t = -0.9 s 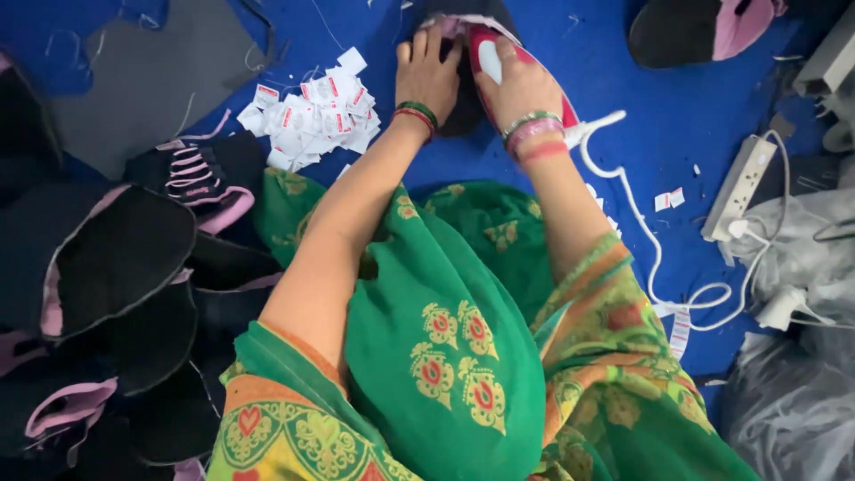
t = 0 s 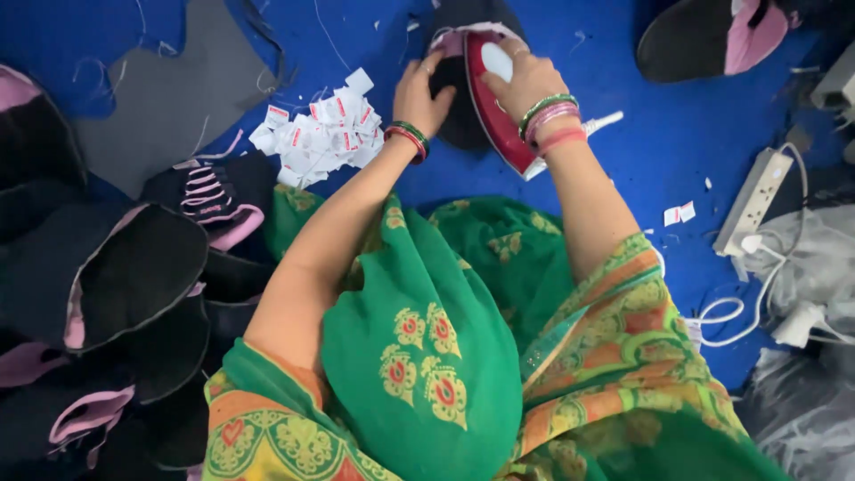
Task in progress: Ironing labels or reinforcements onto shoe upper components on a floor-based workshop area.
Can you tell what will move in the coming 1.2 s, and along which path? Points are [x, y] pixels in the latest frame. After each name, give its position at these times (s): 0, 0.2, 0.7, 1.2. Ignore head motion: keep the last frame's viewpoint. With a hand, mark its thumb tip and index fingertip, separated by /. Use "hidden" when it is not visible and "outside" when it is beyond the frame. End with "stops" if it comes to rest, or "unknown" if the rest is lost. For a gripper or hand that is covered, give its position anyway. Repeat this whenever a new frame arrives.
left hand: [448, 90]/[441, 49] [451, 87]/[441, 30] stops

